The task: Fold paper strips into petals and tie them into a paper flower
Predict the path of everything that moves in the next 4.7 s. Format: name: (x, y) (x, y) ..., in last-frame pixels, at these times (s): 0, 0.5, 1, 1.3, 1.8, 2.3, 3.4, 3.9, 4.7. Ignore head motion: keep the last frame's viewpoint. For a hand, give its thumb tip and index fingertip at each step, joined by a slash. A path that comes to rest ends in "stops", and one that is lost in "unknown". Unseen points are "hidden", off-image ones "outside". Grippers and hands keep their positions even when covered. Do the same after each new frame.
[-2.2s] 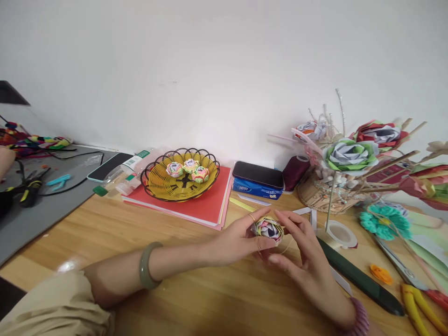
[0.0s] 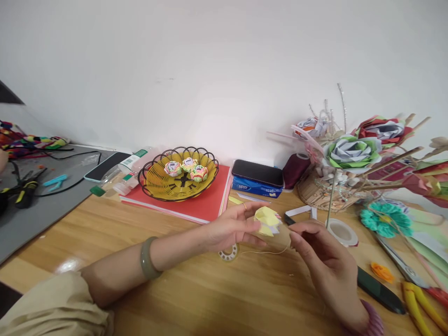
multicolored folded paper flower: (267, 221) (268, 222) (274, 220) (269, 221) (271, 232) (263, 237) (264, 227) (259, 222) (264, 228)
thin yellow thread: (281, 251) (278, 251) (275, 250) (272, 251) (280, 253) (282, 252) (281, 251) (275, 251) (272, 251)
left hand: (263, 225)/(271, 204) (270, 237)/(268, 210) (274, 246)/(271, 199) (271, 238)/(271, 208) (263, 223)/(277, 211) (260, 214)/(273, 236) (276, 253)/(264, 215) (273, 245)/(264, 213) (269, 242)/(274, 216)
right hand: (291, 235)/(288, 232) (283, 237)/(281, 233) (283, 240)/(280, 242) (285, 250)/(275, 242) (284, 236)/(279, 223) (285, 240)/(279, 230) (281, 230)/(280, 240) (275, 235)/(271, 230) (271, 233)/(279, 240)

